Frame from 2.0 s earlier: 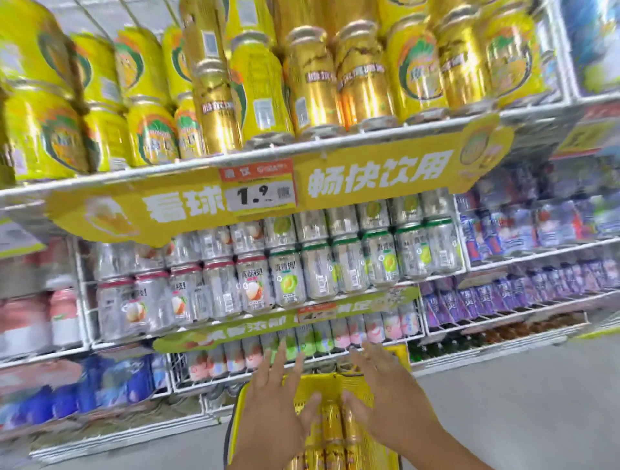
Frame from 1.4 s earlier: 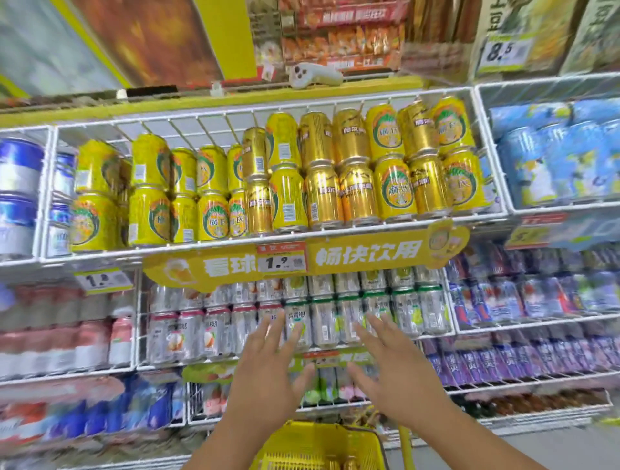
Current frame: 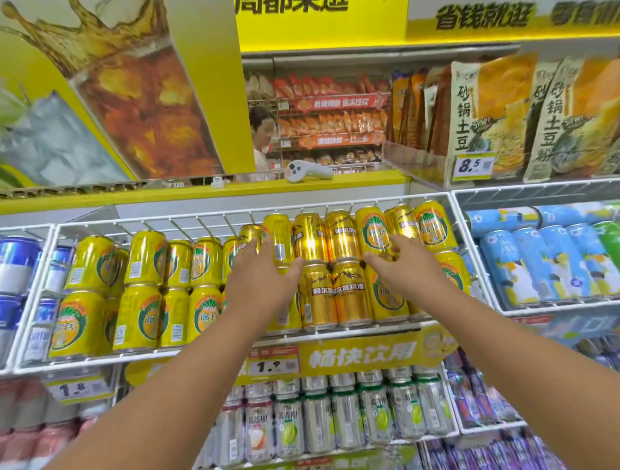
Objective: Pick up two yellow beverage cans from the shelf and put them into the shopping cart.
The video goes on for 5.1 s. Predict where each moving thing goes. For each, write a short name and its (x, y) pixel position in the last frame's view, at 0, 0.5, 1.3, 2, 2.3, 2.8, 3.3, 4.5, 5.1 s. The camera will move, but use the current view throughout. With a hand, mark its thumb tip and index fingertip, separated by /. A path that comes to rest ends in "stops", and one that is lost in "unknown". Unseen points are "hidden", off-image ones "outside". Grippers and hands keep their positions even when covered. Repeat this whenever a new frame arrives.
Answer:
yellow pineapple beer can: (278, 238) (278, 238) (278, 238) (273, 227) (273, 223) (264, 233) (264, 312) outside outside
yellow pineapple beer can: (374, 232) (374, 232) (374, 232) (364, 223) (372, 222) (357, 238) (367, 314) outside outside
left hand: (299, 256)/(264, 231) (301, 242)/(262, 229) (297, 238)/(272, 251) (290, 232)/(266, 243) (286, 225)/(262, 238) (282, 242)/(260, 246) (292, 327)/(249, 325) outside outside
right hand: (364, 251)/(388, 235) (365, 244)/(383, 247) (366, 238)/(384, 231) (360, 236)/(378, 235) (356, 233)/(384, 225) (340, 251)/(371, 239) (357, 344)/(381, 312) outside outside

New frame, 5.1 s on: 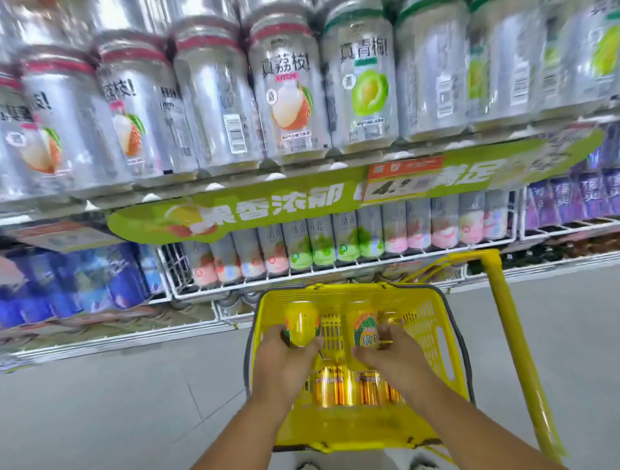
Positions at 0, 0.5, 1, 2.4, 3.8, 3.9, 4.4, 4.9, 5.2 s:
yellow pineapple beer can: (301, 325) (319, 329) (321, 325) (328, 333) stops
yellow pineapple beer can: (362, 332) (349, 332) (350, 329) (356, 336) stops
left hand: (320, 335)/(302, 334) (333, 336)/(316, 337) (333, 333)/(319, 332) (340, 344)/(321, 303) unknown
right hand: (347, 351)/(363, 335) (342, 345)/(349, 338) (338, 338)/(350, 337) (374, 337)/(384, 301) unknown

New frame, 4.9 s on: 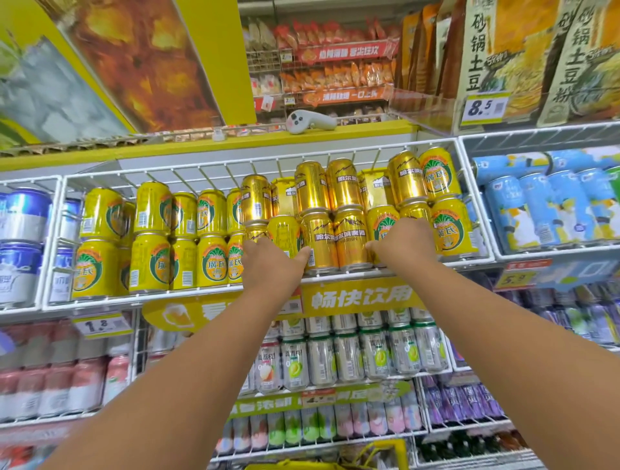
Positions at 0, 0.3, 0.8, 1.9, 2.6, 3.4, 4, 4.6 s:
yellow pineapple beer can: (284, 237) (284, 237) (284, 237) (283, 236) (281, 235) (290, 381) outside outside
yellow pineapple beer can: (383, 228) (383, 228) (384, 228) (383, 231) (383, 236) (374, 361) (306, 465) outside
left hand: (308, 247)/(263, 246) (308, 245)/(274, 255) (304, 245)/(275, 258) (303, 240)/(272, 254) (298, 243)/(261, 238) (314, 377)/(278, 377) outside outside
right hand: (366, 240)/(396, 236) (367, 239)/(400, 234) (371, 241)/(396, 234) (377, 239)/(388, 200) (371, 236)/(390, 224) (358, 379)/(376, 334) outside/(314, 440) outside

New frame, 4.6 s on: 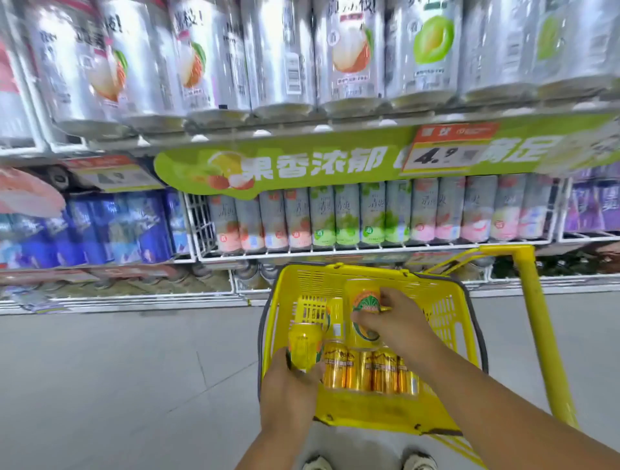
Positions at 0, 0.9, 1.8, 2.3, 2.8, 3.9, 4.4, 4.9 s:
yellow pineapple beer can: (305, 347) (310, 351) (308, 346) (312, 360) (312, 360) hidden hidden hidden
yellow pineapple beer can: (363, 313) (318, 309) (310, 312) (314, 313) (314, 313) (314, 313) hidden hidden
left hand: (326, 360)/(309, 361) (319, 365)/(304, 359) (312, 346)/(293, 346) (320, 324)/(304, 297) (335, 313)/(309, 261) unknown
right hand: (351, 312)/(372, 290) (306, 310)/(320, 310) (312, 321)/(318, 327) (338, 313)/(348, 291) (369, 307)/(383, 259) unknown

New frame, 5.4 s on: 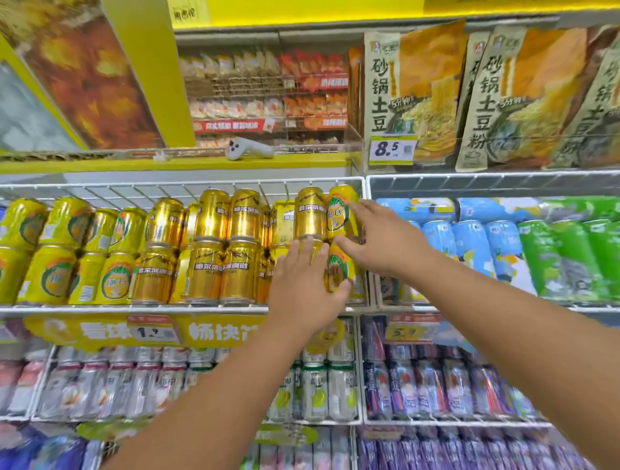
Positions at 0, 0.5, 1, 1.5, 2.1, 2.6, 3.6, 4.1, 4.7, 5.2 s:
yellow pineapple beer can: (342, 211) (340, 209) (341, 209) (340, 208) (366, 197) (382, 204) (216, 389) outside outside outside
yellow pineapple beer can: (344, 271) (344, 271) (344, 271) (348, 257) (348, 260) (341, 262) (145, 386) outside outside outside
left hand: (347, 277)/(324, 239) (364, 267)/(325, 244) (362, 258)/(324, 242) (360, 269)/(335, 254) (365, 268)/(329, 243) (363, 262)/(318, 231) (163, 388)/(138, 340) outside/(123, 461) outside outside
right hand: (335, 235)/(348, 196) (334, 204)/(347, 186) (328, 198)/(348, 182) (321, 201)/(345, 174) (356, 171)/(381, 156) (376, 177)/(393, 180) (186, 371)/(229, 340) (180, 459)/(209, 444) outside outside

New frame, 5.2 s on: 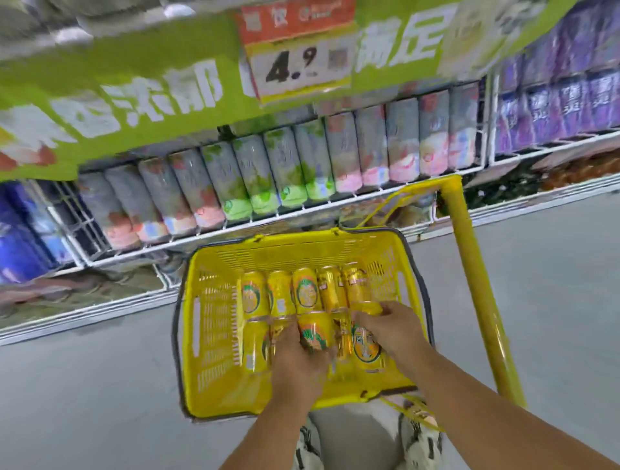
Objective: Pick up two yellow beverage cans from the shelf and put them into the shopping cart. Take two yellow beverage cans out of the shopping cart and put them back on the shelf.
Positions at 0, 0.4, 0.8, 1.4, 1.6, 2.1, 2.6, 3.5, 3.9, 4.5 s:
left hand: (333, 349)/(318, 331) (339, 345)/(324, 330) (348, 338)/(313, 320) (296, 324)/(277, 297) (275, 319)/(254, 279) outside/(102, 337) unknown
right hand: (350, 313)/(362, 310) (346, 317)/(357, 318) (342, 320)/(353, 322) (355, 308)/(360, 292) (355, 309)/(367, 264) outside/(440, 311) unknown

